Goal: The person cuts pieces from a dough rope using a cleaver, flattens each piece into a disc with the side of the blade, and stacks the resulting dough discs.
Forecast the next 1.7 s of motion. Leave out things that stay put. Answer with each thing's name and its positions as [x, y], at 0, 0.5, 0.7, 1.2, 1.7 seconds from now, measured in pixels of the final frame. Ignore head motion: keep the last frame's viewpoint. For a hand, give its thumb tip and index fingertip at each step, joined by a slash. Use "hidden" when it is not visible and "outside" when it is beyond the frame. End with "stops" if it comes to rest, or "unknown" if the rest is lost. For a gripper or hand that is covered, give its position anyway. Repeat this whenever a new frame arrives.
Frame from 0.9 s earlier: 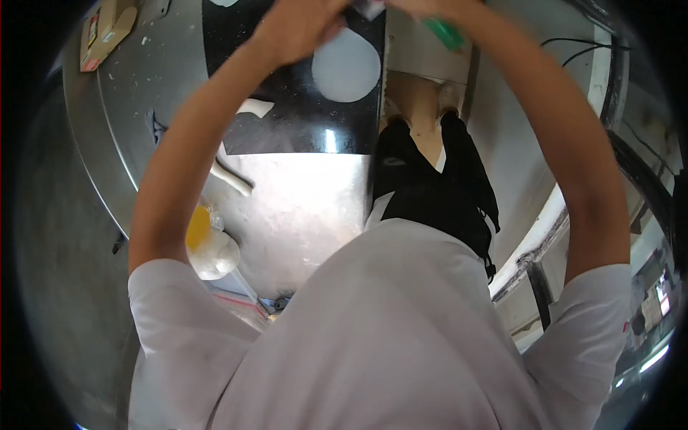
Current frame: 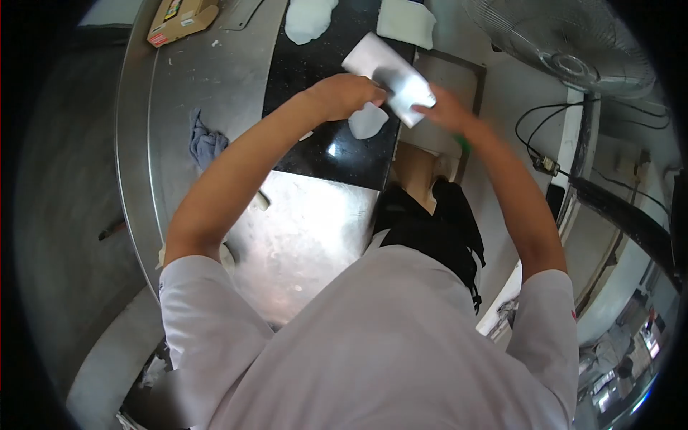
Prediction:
steel cleaver with green handle: [391, 78] [386, 136] [386, 112] [391, 82] [301, 118]
thin white dough disc: [368, 120] [348, 52] [328, 15] [303, 33] hidden
white dough rope: [261, 200] [261, 200] [261, 200] [248, 137] [232, 162]
left hand: [358, 104]/[372, 100] [346, 50]/[349, 36] [315, 13]/[309, 1] [289, 115]/[260, 123] [308, 162]/[293, 158]
right hand: [410, 104]/[416, 89] [423, 151]/[423, 138] [424, 124]/[428, 111] [431, 89]/[431, 79] [340, 95]/[331, 83]

